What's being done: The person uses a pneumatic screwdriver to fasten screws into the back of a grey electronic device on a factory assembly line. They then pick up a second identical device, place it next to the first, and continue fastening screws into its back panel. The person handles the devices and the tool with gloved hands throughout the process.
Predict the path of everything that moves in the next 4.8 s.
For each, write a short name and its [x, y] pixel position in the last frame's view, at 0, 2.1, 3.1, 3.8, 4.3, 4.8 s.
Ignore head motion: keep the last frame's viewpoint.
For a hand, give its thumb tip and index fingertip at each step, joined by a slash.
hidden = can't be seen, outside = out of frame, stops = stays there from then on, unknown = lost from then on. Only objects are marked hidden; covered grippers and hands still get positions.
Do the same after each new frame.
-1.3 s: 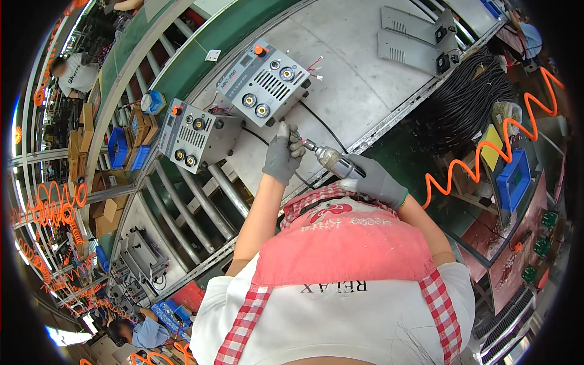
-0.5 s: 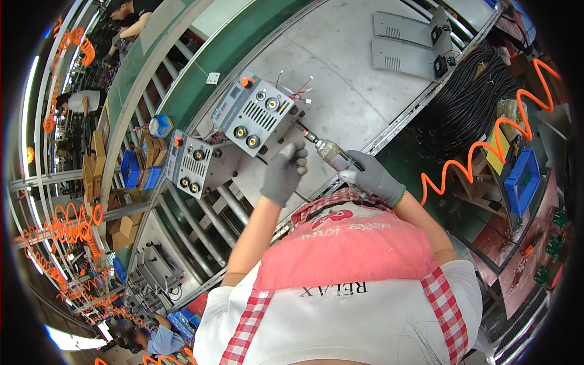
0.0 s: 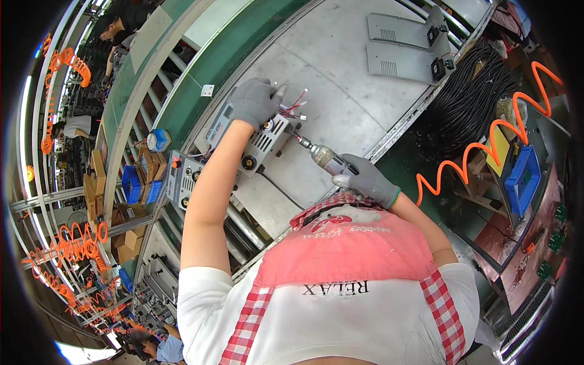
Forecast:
grey electronic device with cord: [255, 137] [267, 103] [291, 95] [276, 106] [276, 106] [290, 101]
grey electronic device with cord: [185, 182] [185, 182] [235, 148] stops
grey conveyor pallet: [292, 169] [292, 169] [292, 169] [292, 169] [292, 169] [255, 172]
left hand: [282, 88]/[270, 95] [258, 282]/[254, 275] [267, 165]/[256, 158] [332, 199]/[331, 194] [313, 177]/[310, 177] [290, 223]/[275, 218]
right hand: [336, 180]/[335, 168] [376, 134]/[375, 128] [325, 118]/[326, 107] [336, 211]/[333, 203] [283, 113]/[280, 110] [338, 93]/[330, 79]

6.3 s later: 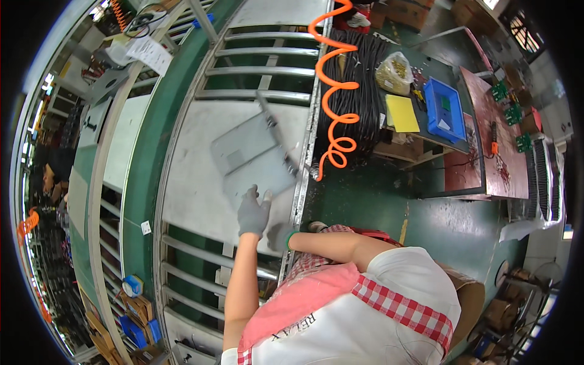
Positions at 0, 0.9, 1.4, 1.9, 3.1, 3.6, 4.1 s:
grey vented metal panel: [260, 178] [227, 276] [225, 281] stops
grey vented metal panel: [245, 143] [245, 143] [245, 143] [245, 143] [220, 254] [217, 262] [215, 262]
black power cables: hidden [361, 99] [366, 100] [364, 164] [254, 243] [263, 249] [260, 255]
grey conveyor pallet: [233, 173] [217, 265] stops
left hand: [267, 197]/[253, 189] [249, 296]/[238, 288] [292, 239]/[287, 231] [368, 170]/[369, 169] [244, 256]/[241, 251] [252, 263]/[256, 257] [252, 255]/[257, 259]
right hand: [274, 242]/[278, 238] [351, 106]/[355, 108] [364, 106]/[359, 117] [374, 197]/[358, 194] [257, 255]/[256, 251] [261, 253]/[264, 253] [260, 260]/[263, 254]

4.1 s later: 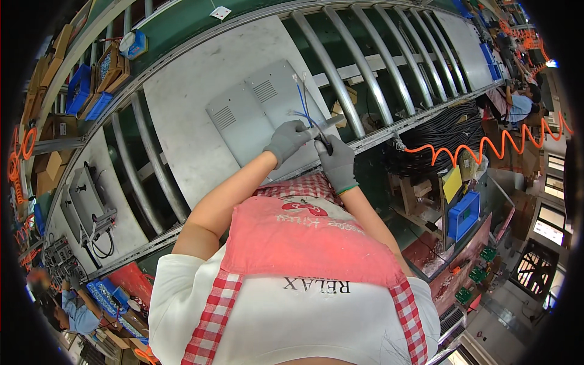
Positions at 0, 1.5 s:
grey vented metal panel: [238, 124] [288, 106]
grey vented metal panel: [285, 99] [331, 89]
black power cables: [323, 140] [339, 148]
right hand: [319, 143]/[324, 142] [339, 137]/[335, 134]

